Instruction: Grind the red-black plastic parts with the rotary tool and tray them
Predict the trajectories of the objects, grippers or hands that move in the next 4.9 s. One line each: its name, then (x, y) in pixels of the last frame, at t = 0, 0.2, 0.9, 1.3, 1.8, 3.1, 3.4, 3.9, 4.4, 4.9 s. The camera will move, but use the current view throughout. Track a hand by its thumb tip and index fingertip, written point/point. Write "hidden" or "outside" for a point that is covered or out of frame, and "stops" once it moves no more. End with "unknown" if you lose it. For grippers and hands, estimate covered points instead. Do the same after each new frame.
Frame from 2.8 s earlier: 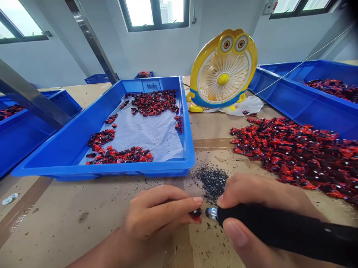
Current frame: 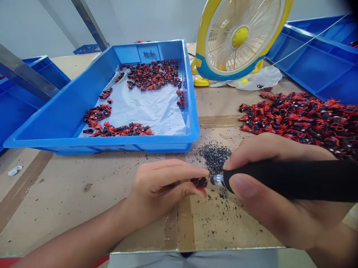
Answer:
black rotary tool: (282, 179) (289, 177) (297, 176) hidden hidden (282, 201) (300, 187) (309, 192) (295, 195) (281, 198)
red-black plastic part: (201, 183) (200, 183) (200, 184) (193, 176) (193, 178) (195, 178) (188, 173) (189, 173) (190, 174) (194, 177)
left hand: (203, 184)/(214, 179) (202, 184)/(212, 179) (201, 184)/(208, 179) (194, 175)/(199, 172) (192, 175)/(199, 173) (189, 170)/(200, 175) (185, 169)/(193, 169) (186, 170)/(195, 170) (188, 172)/(195, 170) (192, 174)/(199, 169)
right hand: (225, 164)/(232, 170) (225, 164)/(231, 171) (233, 163)/(236, 170) unknown

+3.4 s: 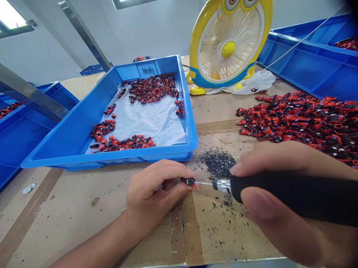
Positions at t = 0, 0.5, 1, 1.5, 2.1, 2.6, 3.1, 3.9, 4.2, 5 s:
black rotary tool: (285, 193) (292, 197) (283, 200) (274, 204) (272, 193) (271, 194) (271, 193) (300, 204) hidden (292, 210)
left hand: (187, 178)/(194, 178) (188, 179)/(195, 179) (190, 181)/(196, 179) (194, 183)/(200, 177) (190, 181)/(195, 175) (191, 181)/(197, 179) (191, 180)/(197, 178) (192, 183)/(191, 180) (189, 182)/(190, 180) (194, 184)/(196, 183)
right hand: (234, 185)/(234, 177) (210, 207)/(225, 174) (211, 196)/(227, 179) (218, 188)/(220, 182) (215, 181)/(220, 176) (210, 184)/(215, 181) (205, 185)/(217, 169) unknown

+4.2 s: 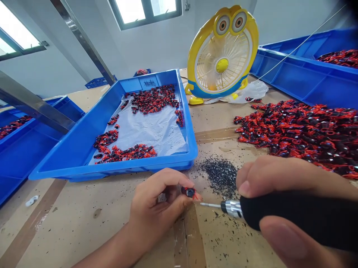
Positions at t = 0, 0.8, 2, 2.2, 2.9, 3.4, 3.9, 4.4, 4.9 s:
black rotary tool: (291, 214) (283, 215) (279, 214) (278, 212) (295, 207) (293, 209) (296, 217) (290, 225) (279, 215)
red-black plastic part: (190, 193) (193, 196) (193, 197) (194, 198) (191, 196) (192, 195) (191, 195) (193, 196) (198, 203)
left hand: (190, 191)/(192, 189) (195, 193)/(197, 192) (195, 194)/(196, 194) (195, 194)/(196, 195) (191, 191)/(195, 192) (196, 195)/(194, 190) (190, 192)/(194, 189) (187, 190)/(196, 193) (194, 197)/(199, 197)
right hand: (263, 215)/(247, 196) (210, 226)/(225, 191) (219, 202)/(224, 197) (220, 198)/(228, 195) (258, 210)/(245, 190) (196, 244)/(217, 187) (239, 219)/(239, 197) (226, 210)/(239, 206) (220, 198)/(224, 199)

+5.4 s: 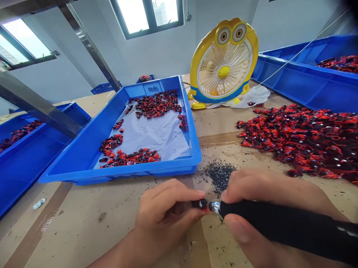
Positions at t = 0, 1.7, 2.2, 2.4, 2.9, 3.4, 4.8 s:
black rotary tool: (280, 223) (306, 196) (303, 198) (302, 199) (299, 201) (291, 217) (278, 209)
red-black plastic part: (201, 204) (199, 202) (195, 201) (192, 204) (199, 205) (202, 205) (203, 204)
left hand: (203, 202)/(205, 198) (198, 200)/(205, 197) (202, 200)/(196, 199) (202, 200)/(191, 203) (207, 206)/(201, 202) (209, 203)/(205, 203) (207, 205)/(209, 202)
right hand: (222, 208)/(229, 209) (281, 190)/(257, 186) unknown

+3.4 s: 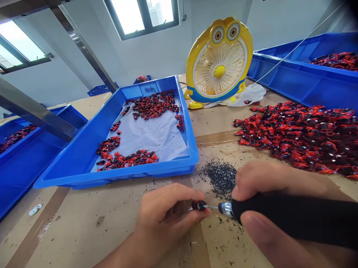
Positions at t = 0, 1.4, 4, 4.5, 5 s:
black rotary tool: (285, 216) (274, 207) hidden hidden (245, 173)
left hand: (207, 204)/(203, 203) (205, 205)/(207, 202) (305, 136)/(322, 118) (306, 114)/(313, 105) (253, 104)/(251, 98)
right hand: (237, 207)/(243, 205) (221, 196)/(220, 198) unknown

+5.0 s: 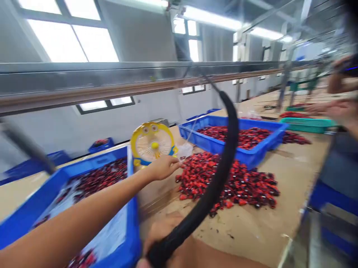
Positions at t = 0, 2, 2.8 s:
black rotary tool: (162, 251) outside outside
left hand: (181, 168)/(180, 164) outside outside
right hand: (130, 267)/(133, 238) outside outside

